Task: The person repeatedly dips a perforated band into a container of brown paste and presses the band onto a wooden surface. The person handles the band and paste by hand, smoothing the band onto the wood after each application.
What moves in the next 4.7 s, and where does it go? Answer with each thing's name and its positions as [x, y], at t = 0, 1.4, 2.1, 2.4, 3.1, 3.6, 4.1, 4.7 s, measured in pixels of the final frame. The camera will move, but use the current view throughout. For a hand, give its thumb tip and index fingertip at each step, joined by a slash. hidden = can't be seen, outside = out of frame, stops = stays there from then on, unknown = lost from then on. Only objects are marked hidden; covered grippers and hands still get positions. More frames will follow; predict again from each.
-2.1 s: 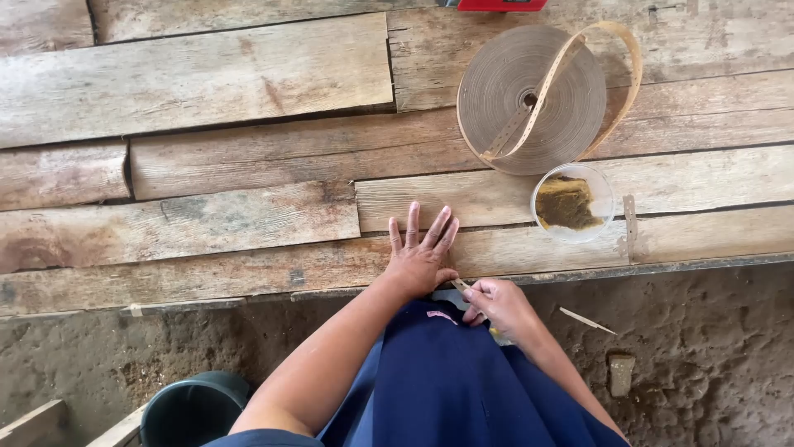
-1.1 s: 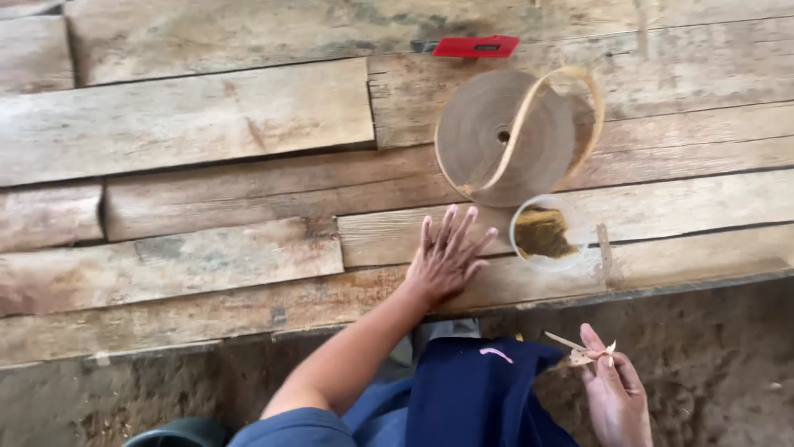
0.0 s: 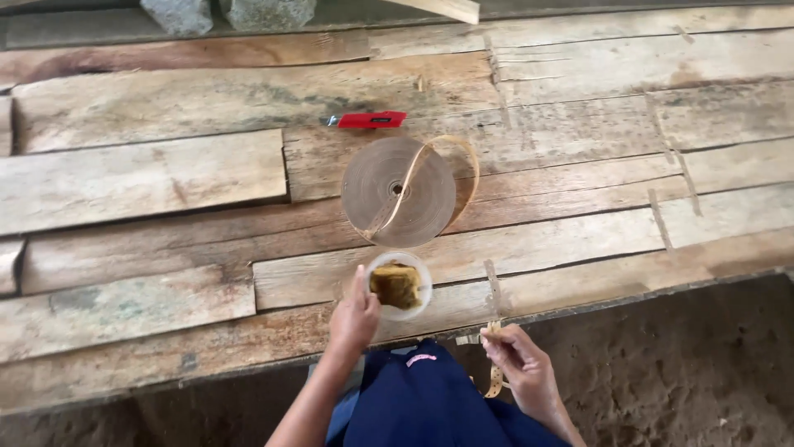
perforated paper tape strip: [495, 366] [486, 282] [534, 280] [541, 273] [536, 269] [535, 276] [564, 272] [562, 245]
left hand: [373, 296]/[361, 266] [396, 253]/[394, 243] [484, 268]/[476, 238] [485, 263]/[494, 220] [489, 255]/[497, 228] [497, 259]/[502, 237] [503, 277]/[503, 244] [528, 212]/[517, 184]
right hand: [487, 349]/[481, 336] [497, 241]/[495, 235] [492, 233]/[493, 242] [492, 229]/[493, 236] [504, 242]/[504, 250] [502, 250]/[506, 256] [535, 235]/[529, 242] [580, 217]/[562, 214]

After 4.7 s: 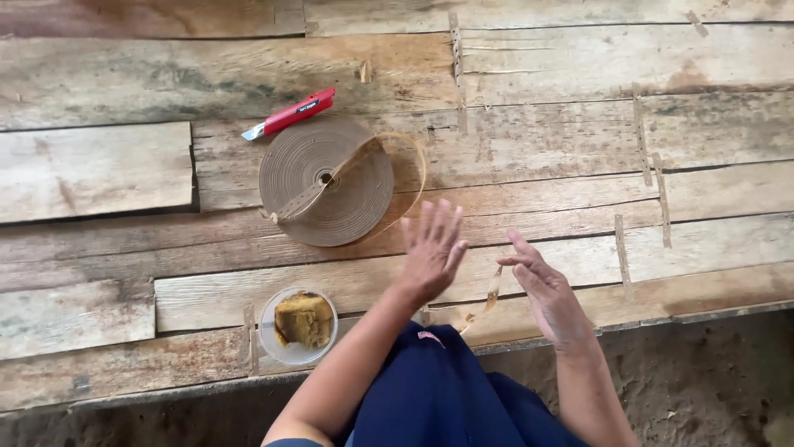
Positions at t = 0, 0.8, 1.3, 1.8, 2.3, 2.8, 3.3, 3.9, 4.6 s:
perforated paper tape strip: [491, 296] [462, 286] [458, 210] [397, 291] [302, 318] [293, 330] [281, 371] [429, 286] [457, 265]
left hand: [468, 243]/[462, 208] [461, 238]/[456, 195] [448, 240]/[451, 215] [406, 332]/[402, 335] [291, 355]/[291, 321] [283, 354]/[282, 312] [225, 425]/[245, 369] [407, 346]/[430, 328] [429, 223]/[423, 189]
right hand: [516, 266]/[497, 258] [458, 240]/[453, 251] [449, 218]/[441, 208] [390, 283]/[378, 274] [300, 302]/[315, 269] [304, 326]/[321, 260] [308, 315]/[335, 261] [436, 268]/[421, 264] [457, 197]/[451, 209]

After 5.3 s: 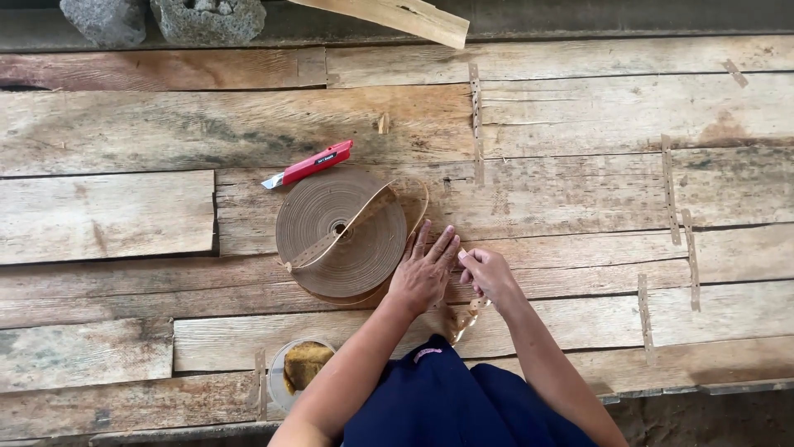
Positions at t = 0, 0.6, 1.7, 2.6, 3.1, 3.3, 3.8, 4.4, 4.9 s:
perforated paper tape strip: [473, 310] [474, 308] [550, 307] [430, 385] [281, 371] [252, 374] [304, 378] [296, 396] [281, 368]
left hand: [449, 271]/[458, 243] [455, 275]/[463, 249] [494, 221]/[491, 184] [428, 349]/[429, 350] [251, 346]/[256, 341] [223, 341]/[226, 337] [286, 338]/[289, 331] [276, 349]/[273, 347] [256, 345]/[252, 345]
right hand: [462, 255]/[459, 266] [465, 264]/[468, 275] [560, 299]/[552, 296] [437, 357]/[431, 352] [309, 391]/[304, 393] [277, 403]/[277, 399] [334, 427]/[360, 385] [299, 371]/[297, 308] [305, 379]/[302, 309]

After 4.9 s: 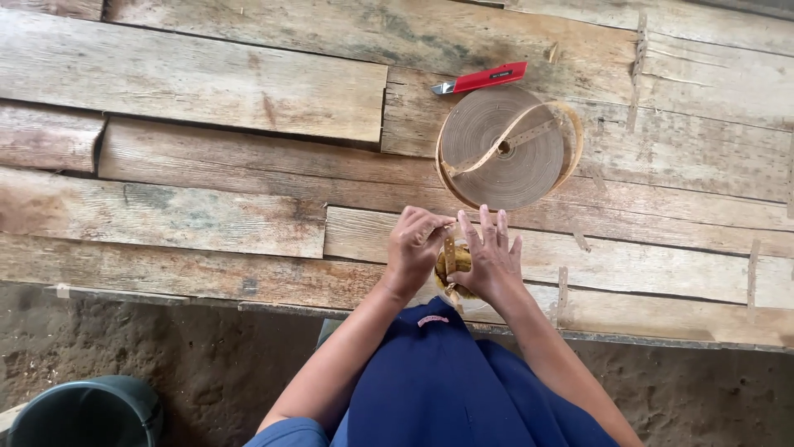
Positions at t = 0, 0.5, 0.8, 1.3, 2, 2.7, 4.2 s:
perforated paper tape strip: [450, 261] [458, 230] [453, 248] [449, 264] [421, 248] [434, 272] [327, 252]
left hand: [451, 227]/[451, 226] [441, 196]/[443, 190] [397, 221]/[398, 217] [393, 251]/[393, 247] [393, 232]/[396, 224] [439, 296]/[445, 297] [331, 204]/[335, 198]
right hand: [451, 282]/[460, 214] [472, 263]/[477, 257] [514, 280]/[503, 269] [492, 299]/[485, 291] [435, 298]/[449, 261] [440, 316]/[442, 245] [319, 278]/[317, 290]

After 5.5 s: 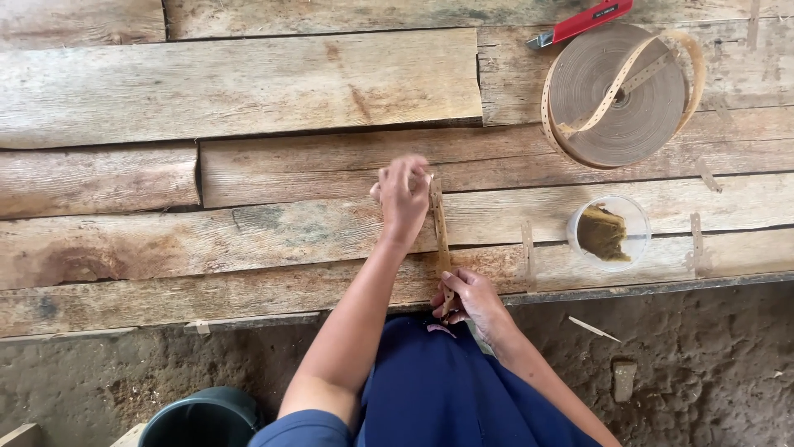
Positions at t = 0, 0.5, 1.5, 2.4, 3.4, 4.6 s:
perforated paper tape strip: [442, 242] [445, 252] [445, 263] [444, 256] [471, 133] [516, 268]
left hand: [424, 178]/[427, 169] [445, 214]/[444, 190] [455, 253]/[452, 217] [450, 270]/[452, 217] [453, 271]/[433, 211] [491, 266]/[505, 229]
right hand: [442, 271]/[440, 285] [443, 271]/[441, 285] [444, 271]/[439, 284] [443, 271]/[436, 288] [424, 171]/[469, 127] [502, 281]/[501, 273]

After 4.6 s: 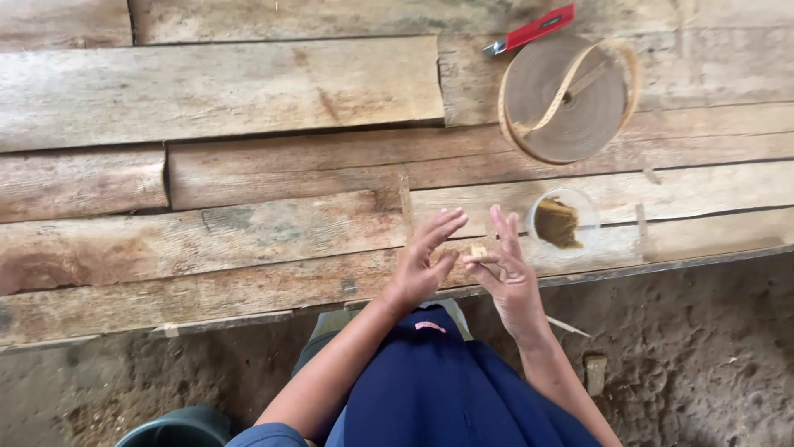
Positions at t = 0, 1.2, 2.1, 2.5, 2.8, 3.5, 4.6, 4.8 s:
perforated paper tape strip: [478, 253] [615, 188] [608, 184] [636, 172] [611, 171] [589, 208] [551, 195] [576, 162]
left hand: [456, 255]/[466, 218] [578, 199]/[597, 187] [575, 234]/[586, 237] [585, 178]/[605, 162] [612, 189]/[601, 181] [609, 214]/[593, 218] [566, 190]/[565, 194] [578, 162]/[573, 163]
right hand: [465, 266]/[464, 258] [627, 194]/[609, 187] [624, 172]/[622, 154] [623, 184]/[629, 154] [598, 202]/[598, 169] [583, 224]/[578, 206] [544, 229]/[572, 168] [560, 226]/[582, 162]

